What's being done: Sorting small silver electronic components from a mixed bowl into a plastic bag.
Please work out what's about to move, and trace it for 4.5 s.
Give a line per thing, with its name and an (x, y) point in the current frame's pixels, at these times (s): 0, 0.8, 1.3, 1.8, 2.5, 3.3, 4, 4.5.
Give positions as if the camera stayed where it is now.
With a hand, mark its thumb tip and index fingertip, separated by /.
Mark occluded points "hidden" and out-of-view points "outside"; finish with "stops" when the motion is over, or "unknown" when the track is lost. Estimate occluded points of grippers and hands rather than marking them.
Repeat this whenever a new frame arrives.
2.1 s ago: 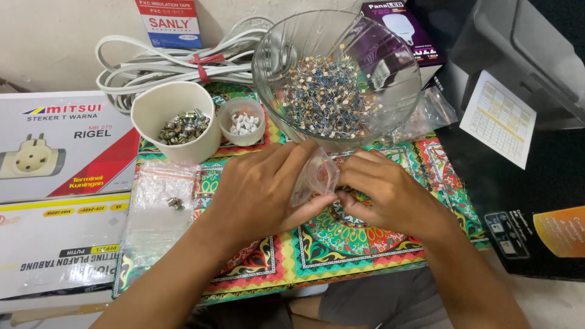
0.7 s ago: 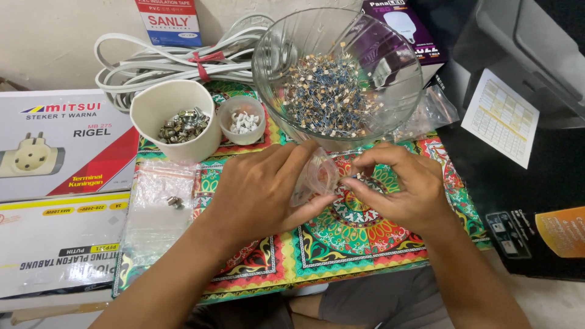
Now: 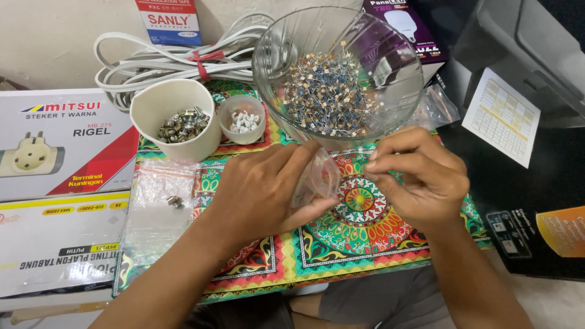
small silver wire-lead component: (369, 163) (337, 181) hidden hidden hidden hidden hidden hidden
left hand: (339, 200)/(317, 145) (344, 214)/(327, 156) (340, 198)/(318, 148) (339, 198)/(318, 148) (338, 189)/(311, 143) (340, 209)/(323, 151) (341, 213)/(327, 155) (339, 195)/(316, 147)
right hand: (364, 172)/(370, 165) (351, 187)/(341, 178) (330, 204)/(325, 183) (338, 194)/(337, 192) (344, 181)/(351, 175) (346, 177)/(350, 177) (346, 182)/(353, 163) (331, 196)/(332, 186)

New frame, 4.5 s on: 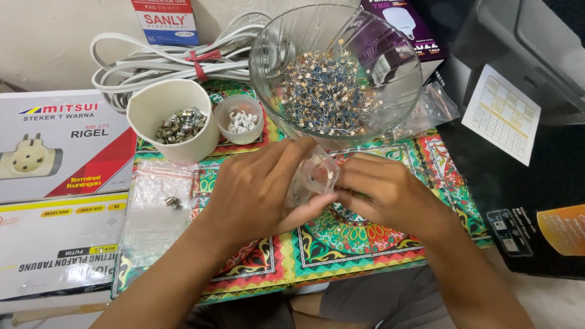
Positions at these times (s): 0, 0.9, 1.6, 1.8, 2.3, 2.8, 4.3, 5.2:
small clear zip bag: (314, 176) (313, 176) (313, 177) (312, 177) (313, 177) (311, 172) (322, 188) (311, 171)
small silver wire-lead component: hidden hidden hidden hidden hidden (351, 164) (341, 185) hidden
left hand: (337, 195)/(313, 147) (334, 191)/(311, 147) (334, 191)/(311, 145) (335, 192)/(310, 146) (334, 192)/(311, 146) (333, 187)/(308, 141) (341, 214)/(324, 156) (333, 185)/(308, 143)
right hand: (329, 195)/(331, 186) (332, 194)/(334, 188) (331, 192)/(340, 193) (337, 186)/(336, 190) (337, 191)/(341, 195) (354, 165)/(355, 167) (352, 182)/(356, 181) (331, 191)/(340, 192)

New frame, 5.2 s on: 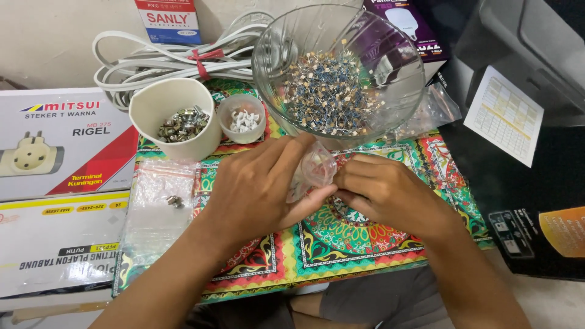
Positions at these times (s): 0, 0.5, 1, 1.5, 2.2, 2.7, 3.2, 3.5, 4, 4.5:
small clear zip bag: (313, 170) (313, 170) (312, 170) (317, 174) (320, 180) stops
small silver wire-lead component: hidden hidden hidden hidden hidden hidden hidden hidden (362, 174) (380, 174)
left hand: (335, 184)/(310, 142) (335, 184)/(312, 142) (337, 184)/(311, 142) (337, 191)/(317, 143) (338, 202)/(322, 147) (337, 196)/(318, 145) (337, 197)/(318, 147) (337, 197)/(320, 147) (338, 198)/(320, 145) (339, 204)/(323, 147)
right hand: (332, 191)/(341, 191) (332, 191)/(335, 184) (336, 183)/(342, 182) (353, 167)/(346, 160) (352, 174)/(342, 170) (356, 185)/(347, 183) (344, 197)/(347, 203) (348, 191)/(341, 193) (364, 173)/(367, 170) (383, 178)/(399, 174)

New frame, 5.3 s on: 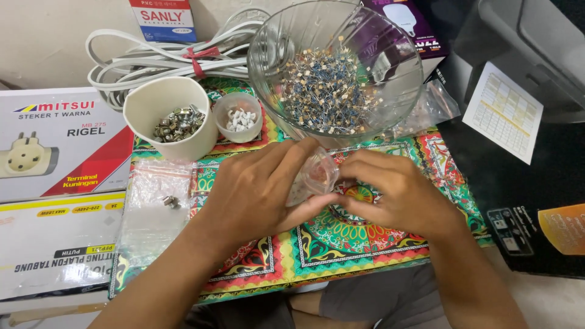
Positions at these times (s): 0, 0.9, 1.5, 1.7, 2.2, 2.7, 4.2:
small clear zip bag: (314, 175) (313, 175) (312, 174) (314, 176) (320, 187) (320, 182) (318, 175)
small silver wire-lead component: hidden hidden (368, 165) (377, 170) (334, 185) hidden hidden
left hand: (339, 196)/(315, 144) (338, 195)/(314, 144) (337, 192)/(312, 143) (338, 195)/(314, 144) (343, 214)/(325, 154) (338, 204)/(323, 150) (333, 188)/(316, 144)
right hand: (331, 201)/(334, 180) (338, 193)/(339, 194) (372, 172)/(371, 164) (381, 168)/(387, 166) (348, 189)/(340, 179) (343, 188)/(342, 182) (363, 170)/(365, 172)

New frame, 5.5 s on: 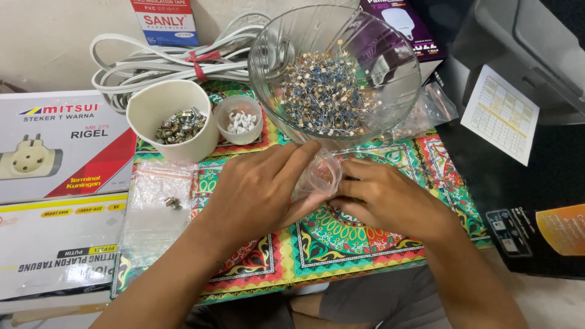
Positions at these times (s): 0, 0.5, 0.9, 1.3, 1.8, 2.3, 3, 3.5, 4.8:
right hand: (330, 203)/(331, 196) (337, 190)/(338, 189) (348, 175)/(350, 174) (359, 174)/(364, 170) (354, 175)/(355, 164) (329, 203)/(331, 192) (329, 201)/(324, 191) (352, 173)/(354, 167) (365, 162)/(359, 163)

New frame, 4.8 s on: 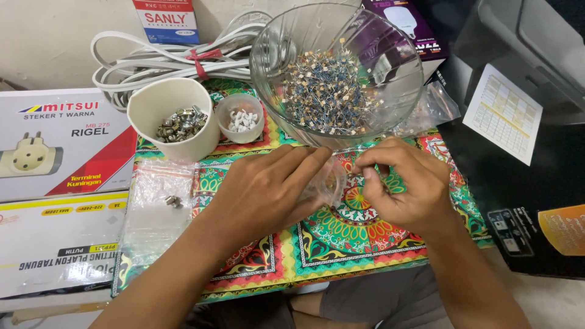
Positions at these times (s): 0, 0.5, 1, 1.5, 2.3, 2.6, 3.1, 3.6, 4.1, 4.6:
small silver wire-lead component: hidden hidden hidden (357, 165) (339, 190) hidden hidden hidden hidden hidden
small silver wire-lead component: hidden hidden hidden hidden hidden hidden hidden hidden (363, 150) (342, 183)
right hand: (368, 161)/(361, 163) (333, 203)/(332, 195) (341, 183)/(339, 181) (369, 163)/(362, 159) (345, 191)/(343, 183) (346, 191)/(356, 157) (330, 202)/(326, 190) (342, 181)/(337, 177) (368, 149)/(389, 148) (352, 182)/(364, 180)

